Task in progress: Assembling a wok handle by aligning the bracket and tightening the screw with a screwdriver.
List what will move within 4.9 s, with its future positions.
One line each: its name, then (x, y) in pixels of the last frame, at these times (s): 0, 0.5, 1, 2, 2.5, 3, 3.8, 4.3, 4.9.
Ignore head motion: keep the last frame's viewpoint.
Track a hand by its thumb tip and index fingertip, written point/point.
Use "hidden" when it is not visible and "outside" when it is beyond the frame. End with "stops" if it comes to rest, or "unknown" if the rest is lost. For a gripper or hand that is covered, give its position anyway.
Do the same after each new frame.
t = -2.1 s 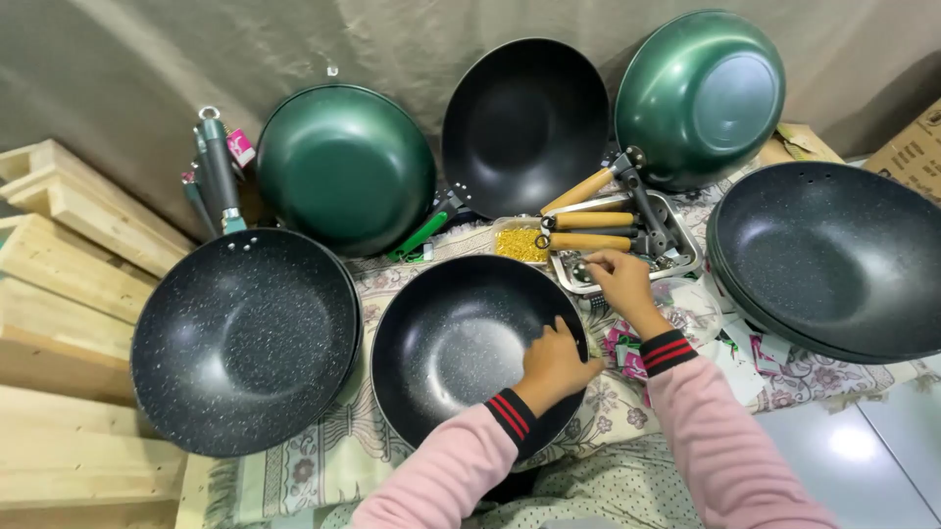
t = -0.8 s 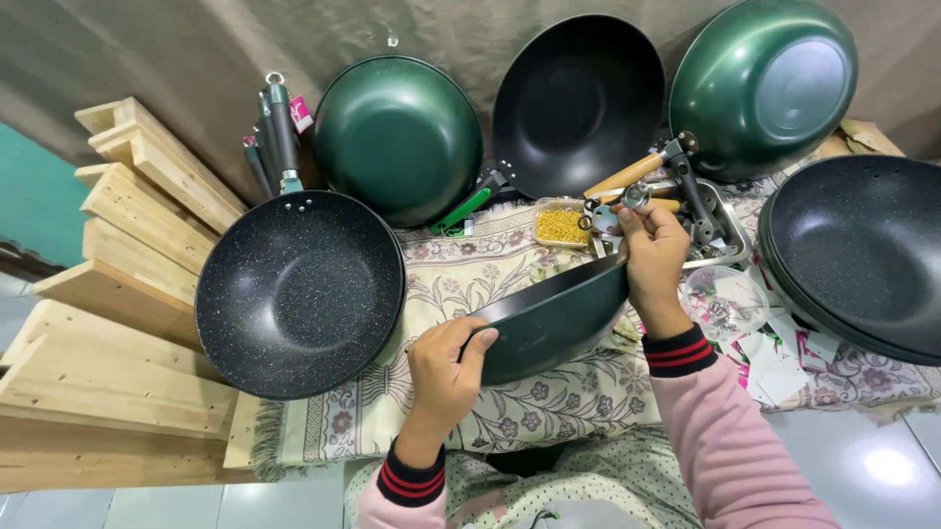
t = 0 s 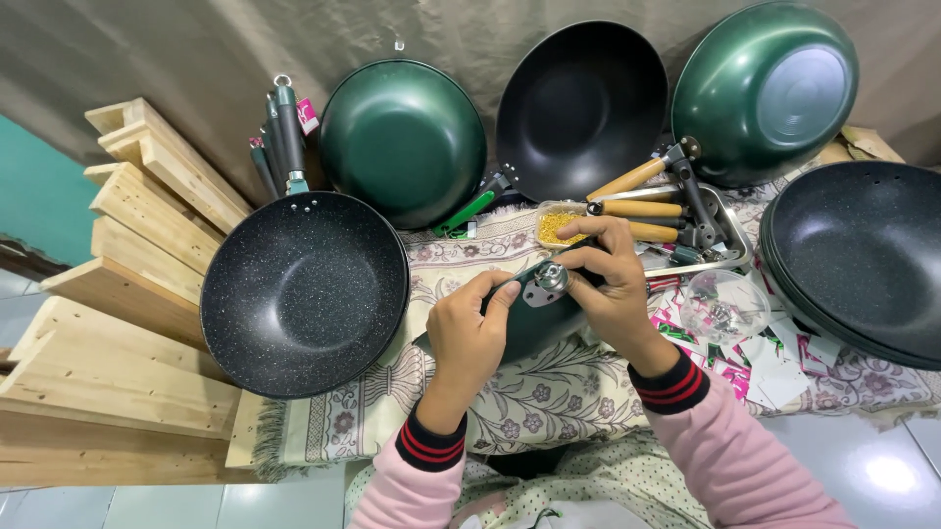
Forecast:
green wok with black speckled interior: (529, 323) (525, 326) (528, 330) (530, 324) (535, 328) (538, 327) (535, 316) (516, 266) (514, 267)
dark wok handle with metal bracket and ring: (547, 281) (536, 278) (534, 285) (529, 288) (537, 290) (536, 291) (536, 289) (481, 256) (482, 254)
left hand: (511, 276)/(515, 284) (505, 284)/(515, 291) (524, 302)/(511, 289) (517, 308)/(505, 292) (512, 301)/(513, 293) (513, 300)/(515, 294) (530, 306)/(512, 294) (486, 281)/(467, 275) (487, 275)/(471, 272)
right hand: (548, 267)/(546, 266) (532, 267)/(537, 265) (530, 276)/(534, 269) (544, 306)/(540, 260) (544, 300)/(546, 262) (544, 300)/(547, 260) (545, 298)/(551, 241) (731, 284)/(732, 275) (698, 302)/(705, 301)

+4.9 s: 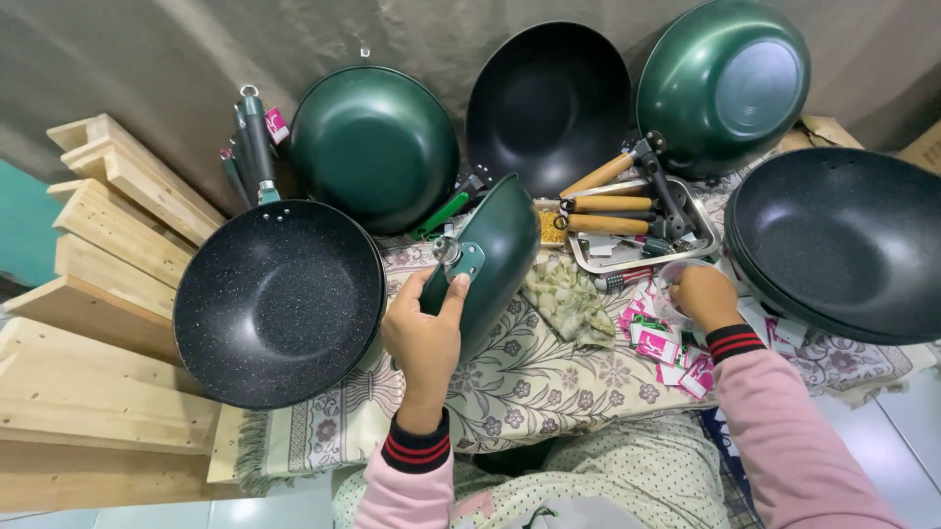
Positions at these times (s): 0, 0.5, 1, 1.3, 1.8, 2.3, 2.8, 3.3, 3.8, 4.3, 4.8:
green wok with black speckled interior: (488, 267) (493, 268) (507, 277) (511, 284) (511, 289) (513, 290) (506, 295) (487, 310) (488, 279) (460, 272) (461, 271)
dark wok handle with metal bracket and ring: (456, 256) (461, 260) (484, 271) (494, 286) (492, 286) (493, 287) (487, 285) (501, 291) (497, 284) (437, 262) (438, 266)
left hand: (462, 276)/(446, 274) (468, 284)/(452, 279) (485, 292)/(468, 290) (491, 299)/(475, 299) (489, 299)/(474, 302) (488, 301)/(475, 303) (488, 301)/(471, 299) (498, 305)/(482, 330) (502, 284)/(488, 322) (460, 271)/(446, 318) (463, 272)/(447, 320)
right hand: (674, 290)/(681, 289) (686, 274)/(699, 276) (508, 203)/(506, 192) (478, 273)/(473, 269) (493, 282)/(492, 291) (477, 284)/(488, 288) (506, 290)/(491, 286) (513, 284)/(500, 288) (516, 244)/(503, 217) (679, 258)/(681, 255) (687, 287)/(690, 287)

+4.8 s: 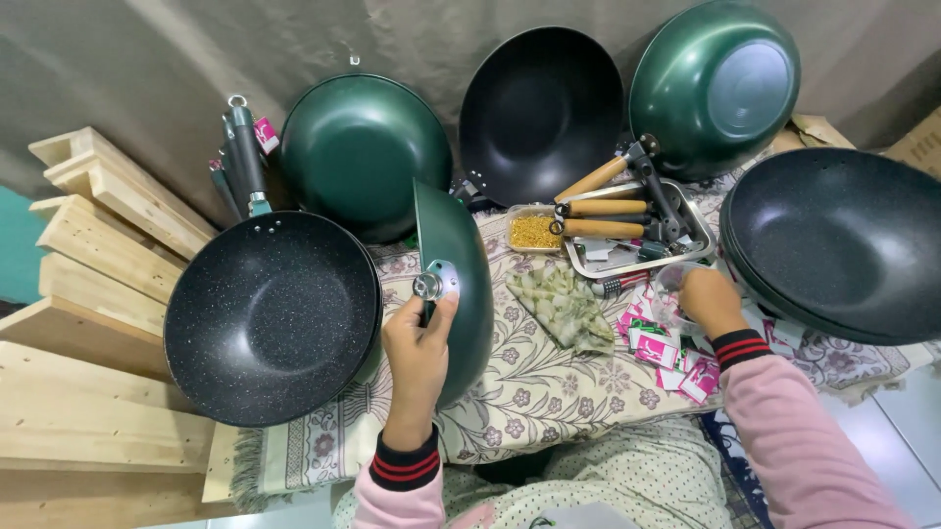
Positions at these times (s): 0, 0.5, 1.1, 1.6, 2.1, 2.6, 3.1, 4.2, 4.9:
dark wok handle with metal bracket and ring: (432, 284) (436, 287) (443, 293) (454, 297) stops
small metal fastener: hidden hidden hidden (534, 277) (469, 296) (461, 301) (461, 301) (466, 300) (469, 298)
left hand: (459, 289)/(443, 338) (457, 293)/(443, 344) (462, 293)/(452, 339) (468, 305)/(458, 348) (469, 308)/(468, 348) (464, 310)/(466, 341) stops
right hand: (684, 292)/(687, 292) (687, 284)/(690, 292) (681, 286)/(688, 289) (536, 284)/(536, 271) (479, 293)/(470, 293) (471, 296)/(464, 303) (468, 295)/(461, 291) (476, 310)/(469, 296) (476, 300)/(466, 286)

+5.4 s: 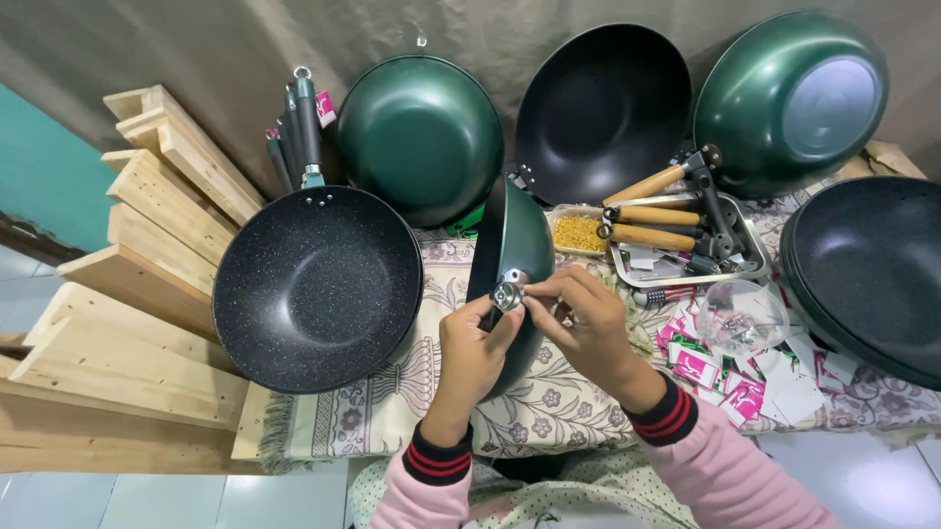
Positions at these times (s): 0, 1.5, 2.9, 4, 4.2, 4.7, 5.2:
green wok with black speckled interior: (515, 270) (518, 272) (528, 274) (534, 283) (541, 284) (545, 299) (546, 304)
dark wok handle with metal bracket and ring: (509, 292) (506, 295) (520, 294) (507, 303) (496, 307) (506, 312) (505, 309)
left hand: (525, 299)/(519, 331) (513, 296)/(508, 336) (519, 301)/(523, 317) (510, 302)/(499, 350) (499, 306)/(485, 355) (508, 305)/(495, 351) (509, 315)/(498, 326)
right hand: (525, 293)/(525, 286) (522, 300)/(524, 294) (532, 305)/(537, 307) (731, 316)/(726, 306) (717, 320)/(727, 315) (710, 311)/(714, 310) (729, 285)/(734, 281)

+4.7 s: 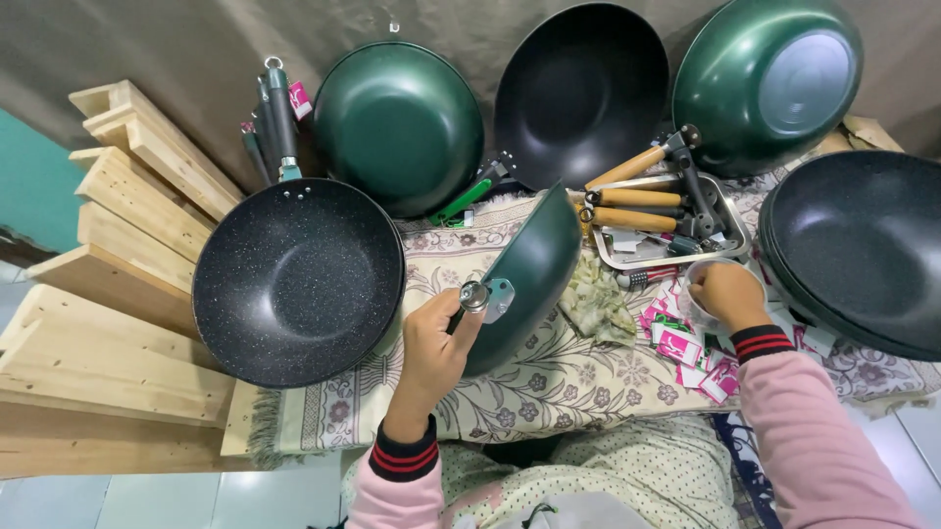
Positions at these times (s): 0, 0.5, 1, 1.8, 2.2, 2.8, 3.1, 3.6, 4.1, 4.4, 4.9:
green wok with black speckled interior: (520, 282) (524, 288) (535, 297) (529, 301) (524, 305) (517, 324) (525, 318) (500, 277) (490, 275) stops
dark wok handle with metal bracket and ring: (482, 297) (483, 294) (500, 302) (502, 305) (493, 303) (508, 320) (516, 312) (471, 287) (458, 287) stops
left hand: (483, 290)/(473, 337) (486, 301)/(477, 312) (495, 302)/(496, 320) (494, 300)/(497, 318) (488, 298)/(490, 319) (514, 326)/(491, 346) (526, 305)/(511, 335) (490, 280)/(491, 322) (478, 277)/(474, 326) stops
right hand: (693, 289)/(698, 288) (709, 262)/(715, 258) (589, 209)/(590, 188) (513, 290)/(509, 294) (526, 282)/(481, 276) (524, 293)/(476, 274) (530, 285)/(495, 265) (692, 223)/(693, 211) (735, 289)/(736, 292) stops

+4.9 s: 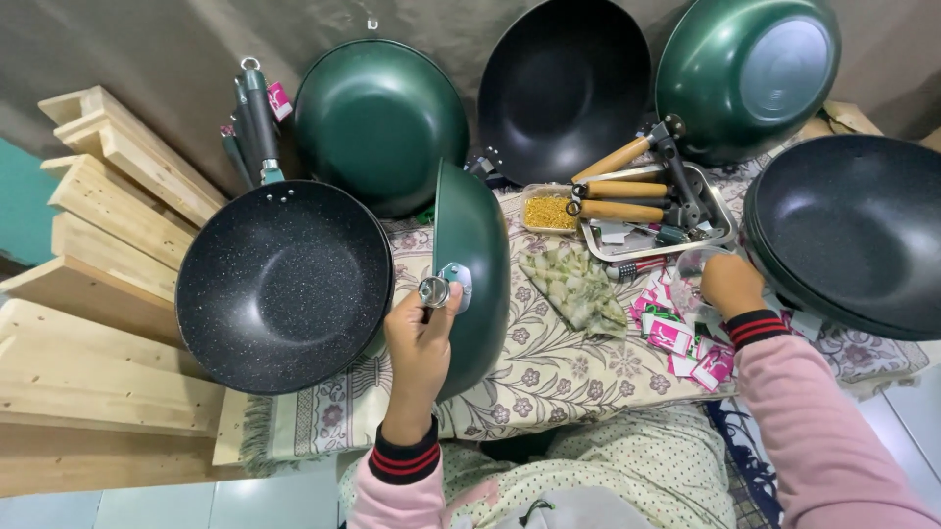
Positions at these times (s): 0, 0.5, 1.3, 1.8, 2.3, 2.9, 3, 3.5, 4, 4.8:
left hand: (460, 280)/(460, 327) (456, 289)/(461, 304) (468, 286)/(482, 311) (469, 294)/(479, 313) (468, 296)/(481, 323) (462, 287)/(465, 328) (462, 288)/(464, 330) (463, 287)/(469, 327) (470, 292)/(479, 322) (474, 294)/(477, 272)
right hand: (716, 277)/(717, 284) (702, 288)/(715, 277) (486, 261)/(478, 258) (473, 274)/(473, 277) (477, 275)/(467, 264) (477, 284)/(474, 278) (478, 281)/(464, 261) (483, 281)/(469, 260) (469, 272)/(462, 271) (466, 271)/(463, 270)

